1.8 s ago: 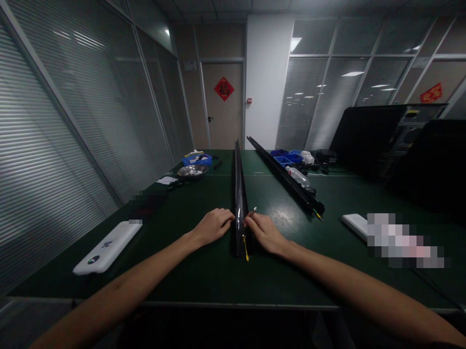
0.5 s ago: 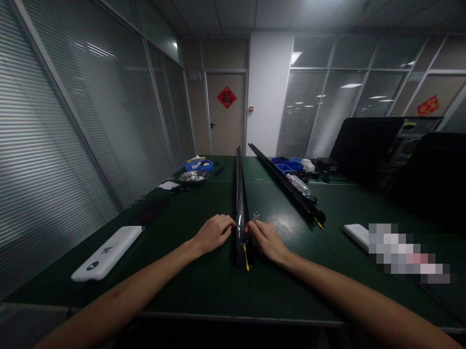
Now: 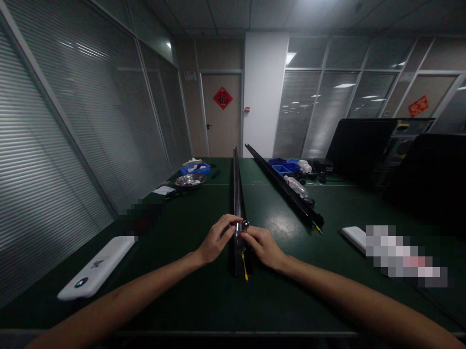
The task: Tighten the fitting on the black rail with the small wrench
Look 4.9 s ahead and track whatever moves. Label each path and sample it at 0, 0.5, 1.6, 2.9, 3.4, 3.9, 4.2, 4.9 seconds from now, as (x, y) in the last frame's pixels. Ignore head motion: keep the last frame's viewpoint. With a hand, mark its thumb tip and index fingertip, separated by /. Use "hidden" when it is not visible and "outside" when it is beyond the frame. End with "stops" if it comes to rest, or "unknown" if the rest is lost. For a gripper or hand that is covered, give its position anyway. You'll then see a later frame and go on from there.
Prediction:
left hand: (235, 227)/(243, 223) (249, 227)/(255, 231) (247, 221)/(255, 228) (244, 227)/(250, 233) (244, 227)/(252, 233) (245, 225)/(250, 223) (245, 225)/(248, 226) (245, 232)/(246, 233)

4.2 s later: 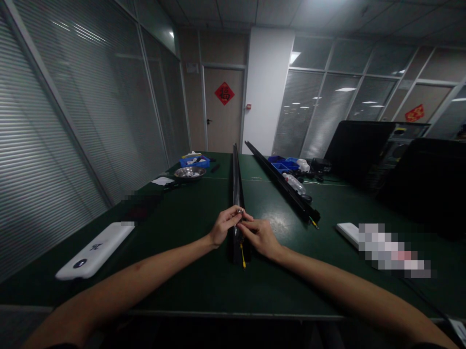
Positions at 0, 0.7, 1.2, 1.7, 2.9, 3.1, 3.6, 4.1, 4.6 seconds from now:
small silver wrench: (241, 211) (238, 218) (240, 212) (239, 213) (237, 219) stops

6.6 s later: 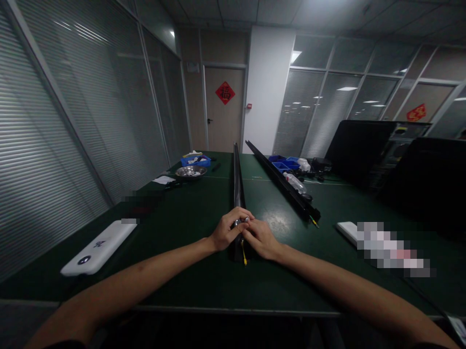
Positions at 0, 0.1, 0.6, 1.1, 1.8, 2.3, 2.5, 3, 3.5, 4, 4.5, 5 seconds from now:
small silver wrench: (241, 221) (241, 221) (241, 220) (243, 217) (258, 213) (256, 215) (254, 212) (250, 212) (251, 215) (252, 217) (247, 220) (243, 220)
left hand: (249, 225)/(251, 226) (249, 224)/(251, 226) (250, 222)/(250, 224) (249, 221)/(249, 221) (246, 223)/(248, 217) (244, 230)/(245, 227) (246, 232)/(245, 232) (246, 232)/(244, 231) (245, 233)/(247, 233) (246, 234)/(248, 235) (247, 235)/(248, 235) (245, 238)/(241, 236)
right hand: (242, 230)/(242, 236) (242, 229)/(243, 236) (243, 229)/(243, 236) (243, 226)/(244, 233) (250, 216)/(249, 222) (248, 220)/(251, 224) (249, 219)/(248, 227) (246, 220)/(245, 228) (248, 224)/(243, 227) (248, 226)/(244, 229) (244, 230)/(244, 232) (241, 229)/(242, 232)

